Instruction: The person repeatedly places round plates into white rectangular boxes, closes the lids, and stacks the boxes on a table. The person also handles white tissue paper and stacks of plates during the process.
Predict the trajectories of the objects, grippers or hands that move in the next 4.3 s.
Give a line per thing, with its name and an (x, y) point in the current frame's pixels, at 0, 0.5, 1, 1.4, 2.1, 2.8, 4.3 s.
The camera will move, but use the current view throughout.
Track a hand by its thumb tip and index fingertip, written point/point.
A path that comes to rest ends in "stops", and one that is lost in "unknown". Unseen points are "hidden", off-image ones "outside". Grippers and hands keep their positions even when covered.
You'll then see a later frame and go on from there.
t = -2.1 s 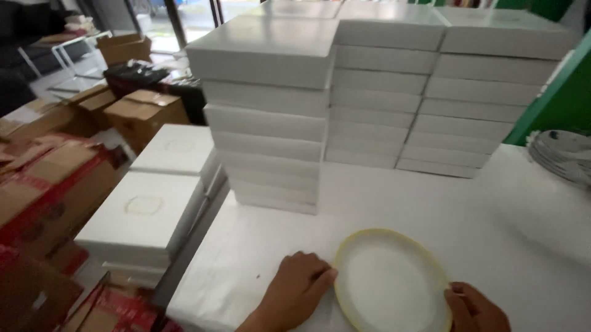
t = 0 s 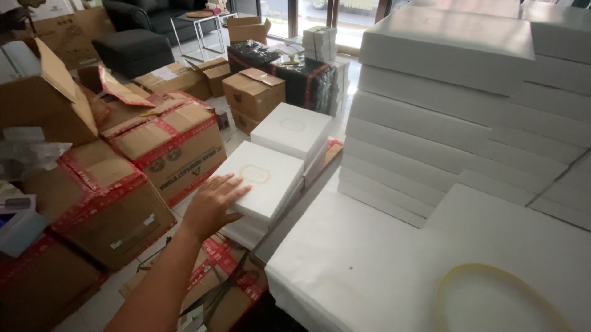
white box with gold emblem: (257, 181) (187, 131) outside (545, 229) (525, 230) (525, 249) (542, 260)
left hand: (241, 215)/(250, 188) (170, 181)/(158, 173) outside (583, 251)/(589, 202) (517, 240)/(495, 196) (540, 269)/(540, 220) (515, 221)/(519, 230)

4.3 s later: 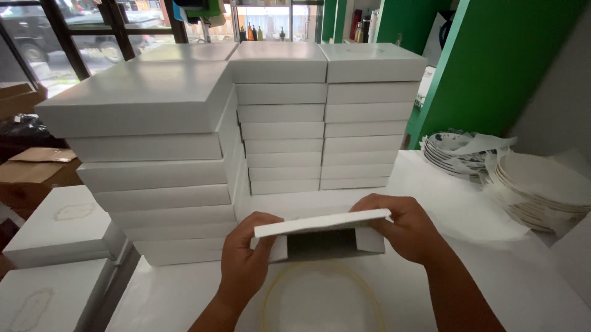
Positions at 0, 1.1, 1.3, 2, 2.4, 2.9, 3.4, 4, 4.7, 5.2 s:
white box with gold emblem: (321, 236) (322, 232) (324, 235) (339, 228) (334, 233) (317, 209) (323, 219) (346, 235) (363, 243) (338, 257)
yellow-rimmed plate with tissue lining: (321, 301) (321, 301) (321, 301) (321, 301) (321, 301) (325, 308) (363, 304) (405, 299) (434, 292) (430, 296)
left hand: (275, 225)/(286, 228) (268, 223)/(264, 252) (273, 227)/(283, 230) (281, 245)/(282, 237) (288, 279)/(320, 245) (288, 260)/(304, 215) (292, 275)/(317, 224) (334, 325)/(363, 280) (358, 331)/(371, 329) (296, 228)/(275, 216)
right hand: (363, 214)/(350, 219) (371, 224)/(359, 195) (371, 210)/(364, 216) (390, 182)/(382, 194) (389, 183)/(375, 195) (373, 313)/(382, 328) unknown

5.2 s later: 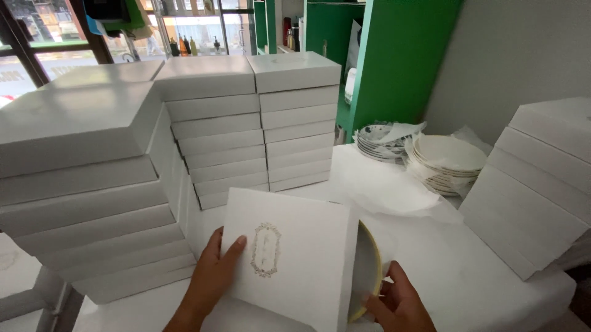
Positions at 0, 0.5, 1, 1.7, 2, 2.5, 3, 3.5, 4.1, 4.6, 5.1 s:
white box with gold emblem: (286, 254) (297, 248) (294, 245) (258, 266) (271, 237) (265, 243) (265, 246) (267, 249) (267, 250) (269, 251) (260, 248)
yellow-rimmed plate with tissue lining: (366, 269) hidden hidden (258, 269) (267, 220) (263, 223) (264, 236) hidden hidden hidden hidden
left hand: (242, 235)/(222, 227) (261, 250)/(249, 235) (259, 253)/(254, 238) (243, 257)/(267, 261) (210, 249)/(216, 223) (229, 256)/(207, 225) (209, 256)/(216, 242) (203, 248)/(214, 234) (203, 249)/(206, 244) (236, 267)/(205, 249) (197, 248)/(203, 244)
right hand: (361, 289)/(365, 273) (364, 276)/(353, 257) (379, 259)/(354, 245) (292, 276)/(293, 216) (287, 250)/(307, 219) (290, 246)/(322, 196) (318, 233)/(332, 187) (325, 217)/(326, 213) (327, 224)/(325, 213) (322, 239)/(323, 217) (297, 237)/(305, 215)

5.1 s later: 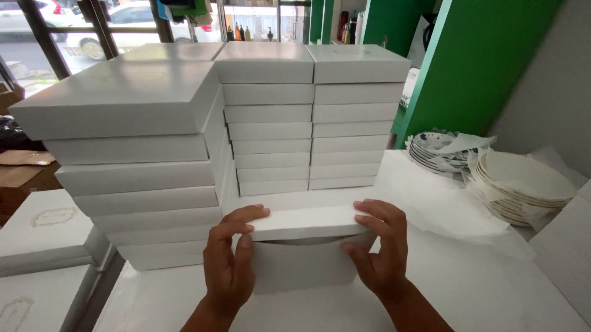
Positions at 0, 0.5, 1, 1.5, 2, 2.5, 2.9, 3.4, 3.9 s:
left hand: (242, 234)/(249, 232) (250, 235)/(247, 232) (241, 230)/(246, 222) (238, 226)/(246, 223) (242, 235)/(245, 228) (256, 241)/(249, 228) (254, 237)/(254, 234) (258, 235)/(265, 230) (270, 243)/(277, 235)
right hand: (346, 241)/(358, 220) (346, 239)/(356, 218) (326, 232)/(327, 231) (263, 236)/(260, 242) (260, 240)/(261, 240) (258, 241)/(260, 226) (263, 239)/(262, 233) (352, 229)/(357, 227) (360, 245)/(357, 213)

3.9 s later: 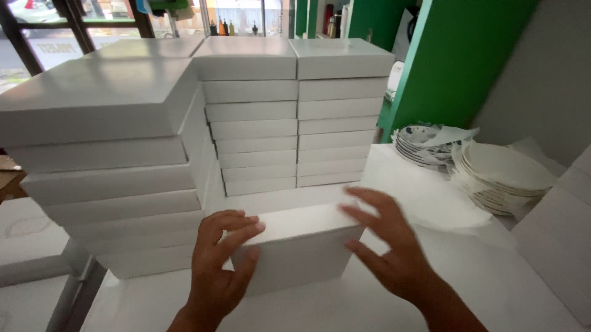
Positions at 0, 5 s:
white box with gold emblem: (300, 247) outside
yellow-rimmed white plate: (510, 167) (522, 167)
right hand: (346, 241)/(342, 210) (478, 168)/(478, 173)

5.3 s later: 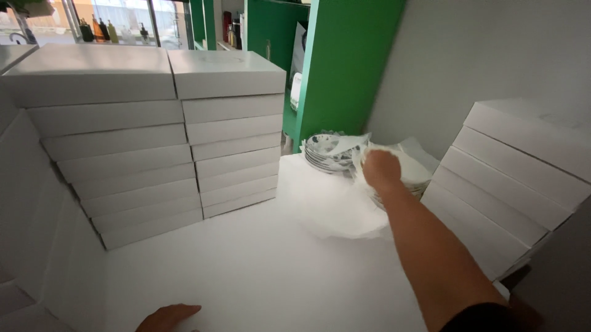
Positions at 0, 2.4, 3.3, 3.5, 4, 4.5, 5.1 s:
yellow-rimmed white plate: (403, 168) outside outside outside outside outside outside
white tissue paper sheet: (388, 172) outside (338, 186) (330, 192) (332, 212) stops
left hand: (200, 329)/(198, 305) (146, 311)/(176, 307) (170, 318)/(173, 301) (161, 325)/(170, 321) outside (160, 331)/outside (151, 330)/outside
right hand: (374, 161)/(372, 171) outside (366, 182)/(373, 183) (370, 191)/(371, 196) (252, 259)/(257, 262) (225, 305)/(237, 301) (244, 266)/(251, 281)

